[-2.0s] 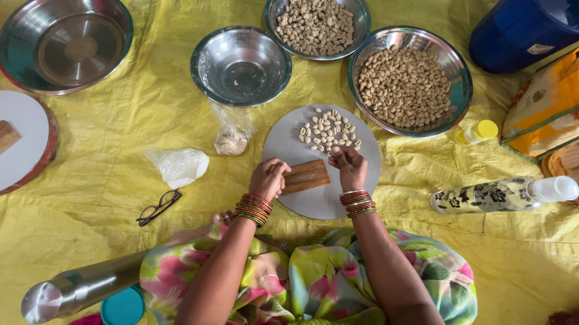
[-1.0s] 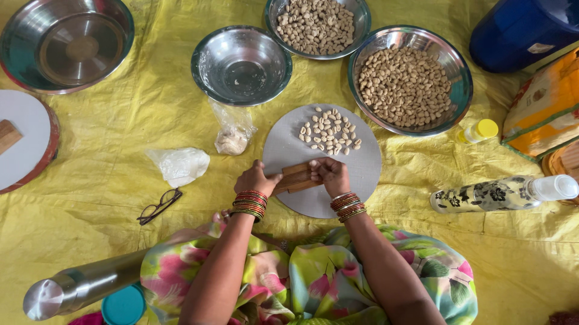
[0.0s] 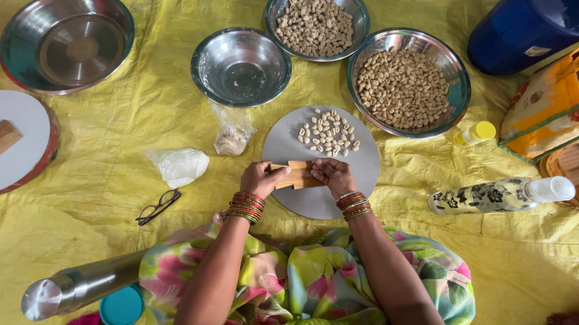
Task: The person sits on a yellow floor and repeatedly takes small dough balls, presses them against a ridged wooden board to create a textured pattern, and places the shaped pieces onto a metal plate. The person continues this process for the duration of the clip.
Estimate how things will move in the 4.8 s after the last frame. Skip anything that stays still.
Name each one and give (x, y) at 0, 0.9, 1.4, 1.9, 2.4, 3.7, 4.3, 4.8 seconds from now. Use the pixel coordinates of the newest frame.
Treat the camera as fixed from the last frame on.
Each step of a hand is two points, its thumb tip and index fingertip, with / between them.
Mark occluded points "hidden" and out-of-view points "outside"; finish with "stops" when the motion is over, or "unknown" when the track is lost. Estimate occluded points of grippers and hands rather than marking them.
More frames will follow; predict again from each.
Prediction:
left hand: (289, 168)/(280, 166) (289, 167)/(277, 171) (287, 169)/(273, 163) (287, 170)/(271, 161) (287, 170)/(271, 162) (286, 170)/(271, 173) (277, 172)/(259, 177) (293, 174)/(293, 158)
right hand: (320, 161)/(315, 163) (307, 175)/(306, 170) (308, 175)/(308, 169) (312, 176)/(311, 169) (316, 175)/(314, 170) (308, 175)/(315, 170) (355, 150)/(351, 144) (317, 166)/(306, 165)

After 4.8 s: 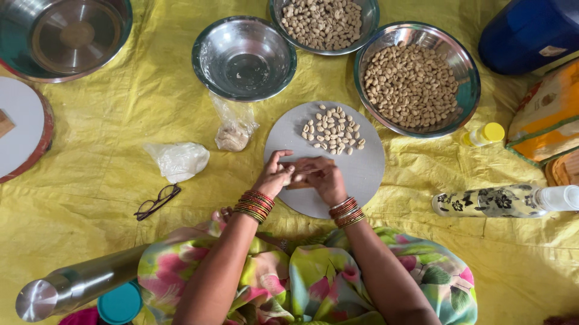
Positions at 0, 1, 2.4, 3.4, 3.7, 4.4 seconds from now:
left hand: (292, 171)/(292, 154) (301, 172)/(308, 178) (285, 174)/(283, 152) (276, 162)/(264, 155) (282, 172)/(262, 173) (291, 162)/(280, 168)
right hand: (317, 164)/(306, 163) (308, 178)/(303, 171) (344, 157)/(340, 154) (332, 153)/(328, 156) (330, 162)/(324, 158) (334, 159)/(330, 156)

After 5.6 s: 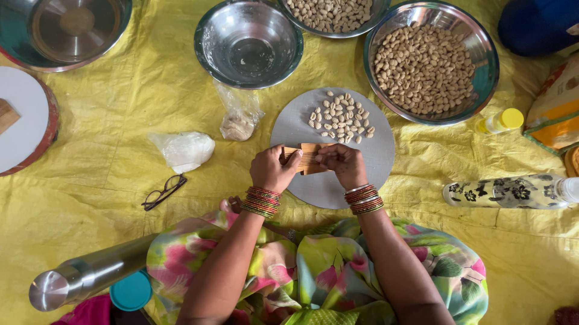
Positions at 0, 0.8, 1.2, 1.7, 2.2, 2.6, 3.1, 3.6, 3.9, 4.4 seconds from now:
lump of dough: hidden hidden hidden hidden hidden hidden (288, 158) (300, 167) (308, 173) (307, 176)
small dough piece: hidden (324, 158) (327, 158) (328, 157) (329, 158) (346, 149) (371, 136) stops
left hand: (301, 151)/(288, 151) (300, 153)/(283, 158) (301, 153)/(284, 156) (297, 152)/(285, 155) (296, 152)/(279, 157) (288, 162)/(269, 163) (304, 163)/(303, 148) (310, 155)/(314, 142) (311, 162)/(318, 165) (311, 161)/(315, 172)
right hand: (323, 160)/(322, 153) (329, 159)/(328, 154) (334, 158)/(332, 154) (338, 160)/(331, 154) (330, 158)/(332, 153) (371, 139)/(367, 134) (332, 151)/(329, 142) (307, 171)/(304, 161) (315, 169)/(310, 162) (317, 168)/(313, 162)

